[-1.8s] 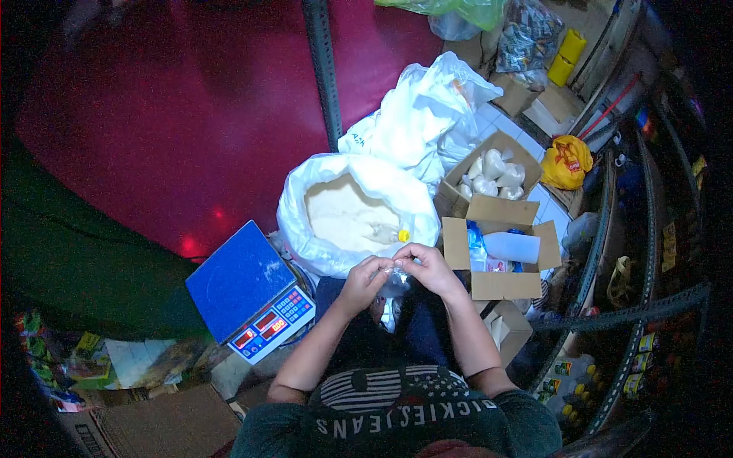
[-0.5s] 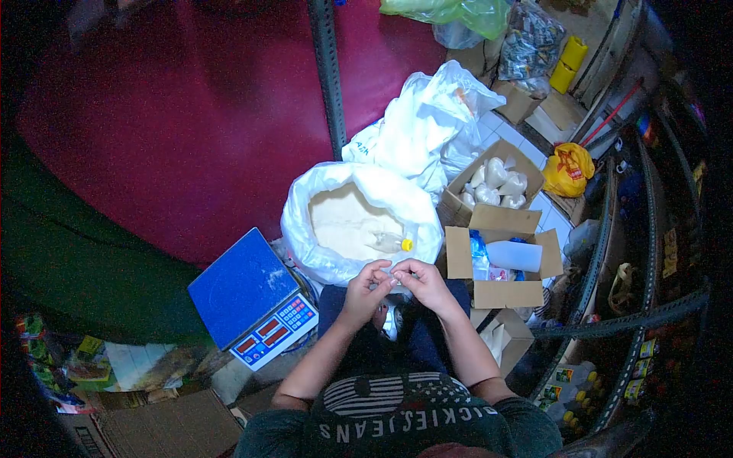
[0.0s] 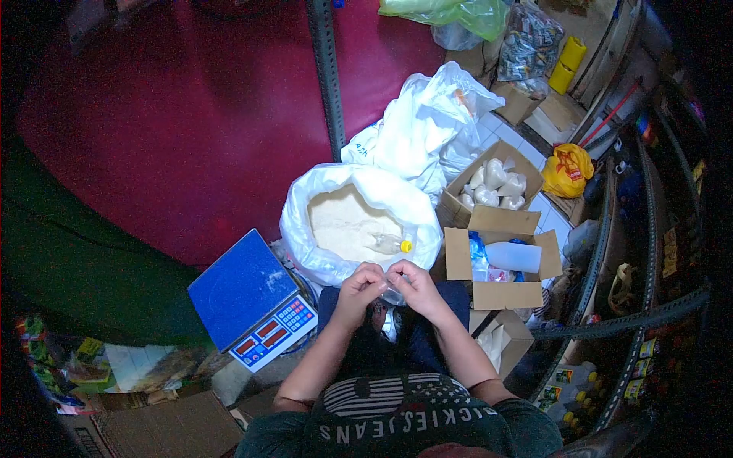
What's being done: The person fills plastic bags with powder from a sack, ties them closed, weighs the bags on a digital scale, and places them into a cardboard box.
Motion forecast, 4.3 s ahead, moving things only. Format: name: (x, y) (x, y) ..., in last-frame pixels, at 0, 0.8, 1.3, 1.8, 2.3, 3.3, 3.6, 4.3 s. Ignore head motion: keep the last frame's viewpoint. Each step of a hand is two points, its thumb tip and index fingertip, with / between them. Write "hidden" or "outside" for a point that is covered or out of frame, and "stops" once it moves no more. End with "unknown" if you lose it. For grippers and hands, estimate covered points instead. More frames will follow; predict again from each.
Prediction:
narrow clear plastic bag: (391, 291) (379, 294) (358, 294) (361, 297) (363, 295) (388, 298) (388, 298) (363, 293)
cut bottle scoop with yellow cap: (391, 244) (391, 244) (391, 244) (391, 244) (391, 244) (384, 235) (369, 234) (357, 230)
left hand: (384, 284)/(384, 286) (377, 293)/(379, 289) (349, 292)/(354, 288) (347, 291)/(352, 290) (349, 290)/(353, 287) (380, 298)/(383, 294) (381, 299)/(384, 294) (355, 293)/(360, 283)
right hand: (391, 276)/(392, 276) (383, 308)/(383, 305) (383, 329)/(372, 310) (543, 398)/(481, 420) (526, 413)/(452, 423) (385, 245)/(385, 227) (373, 238)/(375, 224) (357, 235)/(356, 221)

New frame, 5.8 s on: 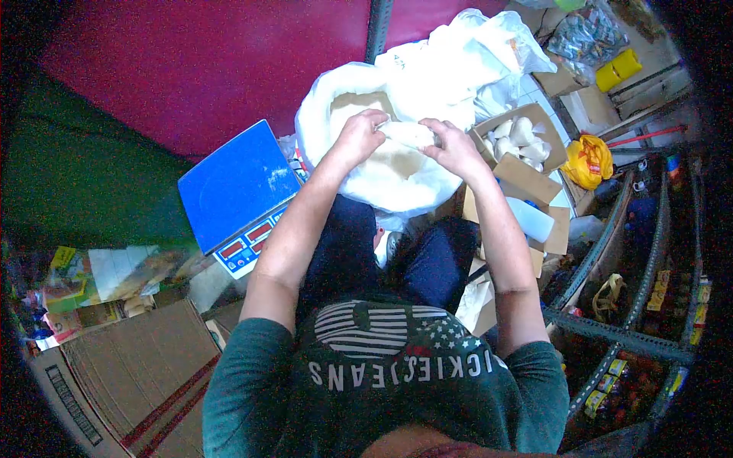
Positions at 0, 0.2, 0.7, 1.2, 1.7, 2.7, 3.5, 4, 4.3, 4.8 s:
narrow clear plastic bag: (384, 135) (384, 139) (387, 142) (379, 147) (357, 136) (337, 114) (363, 133) (361, 136) (364, 139) (351, 132)
cut bottle scoop with yellow cap: (410, 134) (409, 135) (412, 128) (411, 113) (448, 112) (390, 142) (395, 92) (396, 98) (401, 99) (415, 154)
left hand: (378, 136)/(385, 119) (379, 138)/(387, 122) (385, 136)/(393, 123) (388, 125)/(393, 112) (365, 108)/(372, 94) (337, 95)/(344, 74) (368, 109)/(376, 94) (367, 113)/(378, 98) (369, 117)/(380, 103) (356, 111)/(369, 96)
right hand: (423, 149)/(423, 125) (422, 150)/(423, 125) (428, 140)/(424, 116) (429, 106)/(417, 95) (444, 117)/(431, 90) (398, 149)/(395, 127) (416, 84)/(398, 73) (422, 93)/(404, 77) (426, 96)/(410, 77) (420, 163)/(421, 124)

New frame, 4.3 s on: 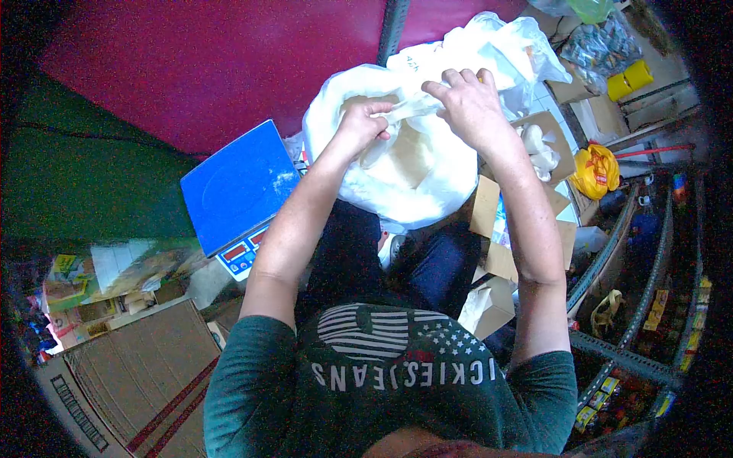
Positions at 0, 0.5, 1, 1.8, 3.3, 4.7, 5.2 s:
narrow clear plastic bag: (377, 147) (363, 139) (385, 154) (313, 149) (243, 185) stops
cut bottle scoop with yellow cap: (417, 106) (426, 161) (425, 165) (424, 172) (424, 172) (428, 169) (337, 175)
left hand: (384, 124)/(395, 109) (370, 117)/(385, 101) (379, 137)/(393, 126) (307, 126)/(306, 117) (315, 223)/(308, 200) (366, 261)/(368, 240) (364, 262)/(367, 240)
right hand: (446, 108)/(430, 86) (433, 173)/(436, 133) (405, 142)/(408, 137) (451, 175)/(457, 150) (450, 224)/(456, 206) (440, 179)/(434, 155) (335, 190)/(342, 157)

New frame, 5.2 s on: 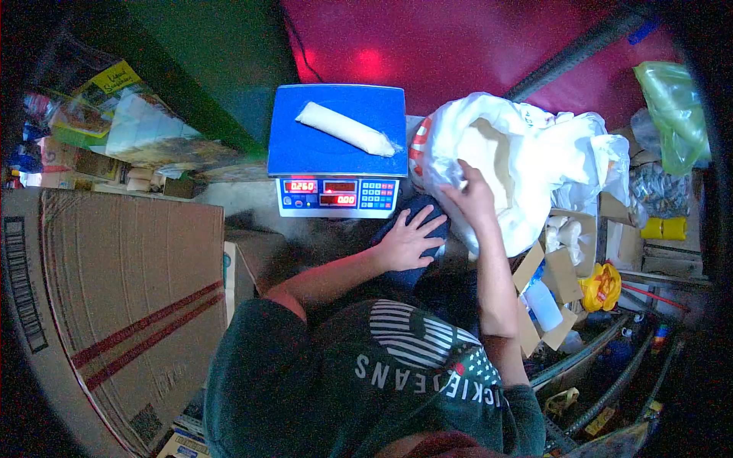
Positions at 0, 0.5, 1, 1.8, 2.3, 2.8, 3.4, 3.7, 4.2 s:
narrow clear plastic bag: (347, 128) (347, 128) (347, 128) (347, 128) (347, 128) (347, 128) (342, 127) (339, 127) (348, 98)
cut bottle scoop with yellow cap: (448, 174) (415, 159) (406, 158) (403, 159) (445, 177) (486, 192) (486, 201) stops
left hand: (428, 261)/(440, 243) (430, 259)/(441, 239) (428, 258)/(438, 240) (426, 258)/(437, 238) (428, 259)/(439, 241) (427, 255)/(438, 237) (391, 151)/(388, 142) (386, 144)/(385, 138) (365, 80)/(363, 81)
right hand: (445, 186)/(463, 163) (420, 170)/(427, 151) (411, 170)/(419, 152) (408, 171)/(417, 150) (438, 184)/(450, 165) (489, 191)/(511, 173) (504, 268)/(525, 260) stops

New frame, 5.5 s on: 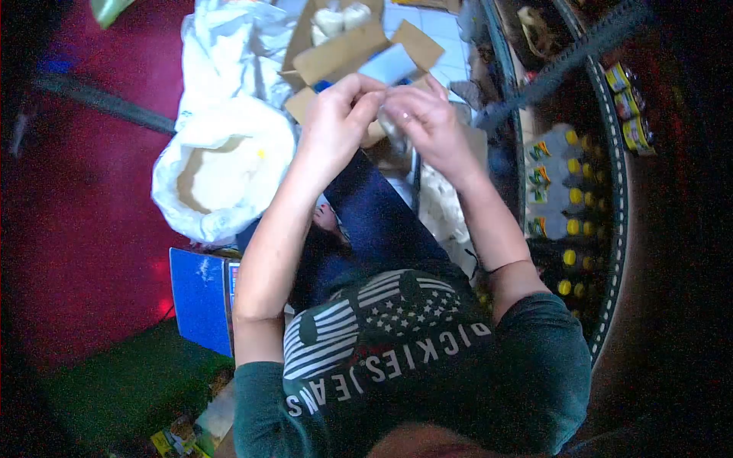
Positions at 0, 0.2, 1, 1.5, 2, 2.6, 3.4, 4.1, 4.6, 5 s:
narrow clear plastic bag: (393, 128) (447, 137) (432, 156) hidden hidden hidden hidden hidden hidden hidden
left hand: (376, 97)/(378, 94) (418, 120)/(416, 102) (280, 250)/(278, 240) (230, 394)/(273, 372) (291, 395)/(319, 364) (321, 431)/(340, 412) (299, 286)/(282, 270) (287, 410)/(310, 406) (157, 387)/(162, 391) (270, 408)/(299, 356)
right hand: (392, 113)/(384, 105) (460, 113)/(456, 114) (427, 157)/(427, 156) (414, 148)/(432, 131) (352, 166)/(365, 134) (358, 166)/(371, 134) (376, 177)/(360, 189) (330, 195)/(317, 174) (331, 190)/(318, 174) (332, 188)/(321, 175)

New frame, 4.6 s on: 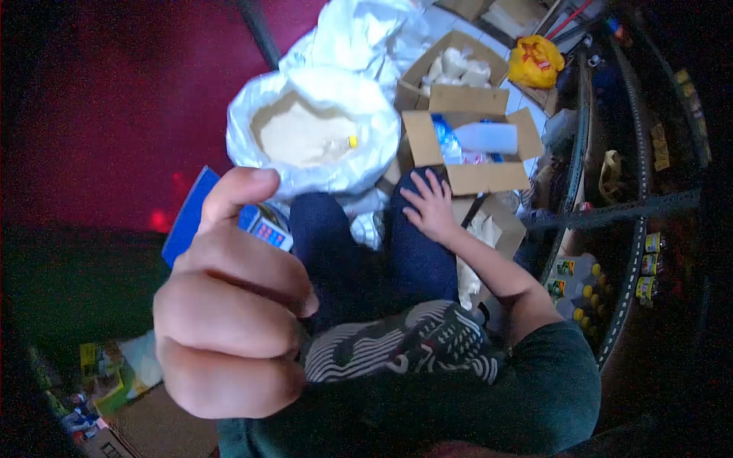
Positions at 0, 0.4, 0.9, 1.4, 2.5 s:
left hand: (307, 372)/(298, 377) (367, 404)/(412, 357) (320, 351)/(341, 376) (326, 407)/(340, 409) (320, 437)/(312, 446)

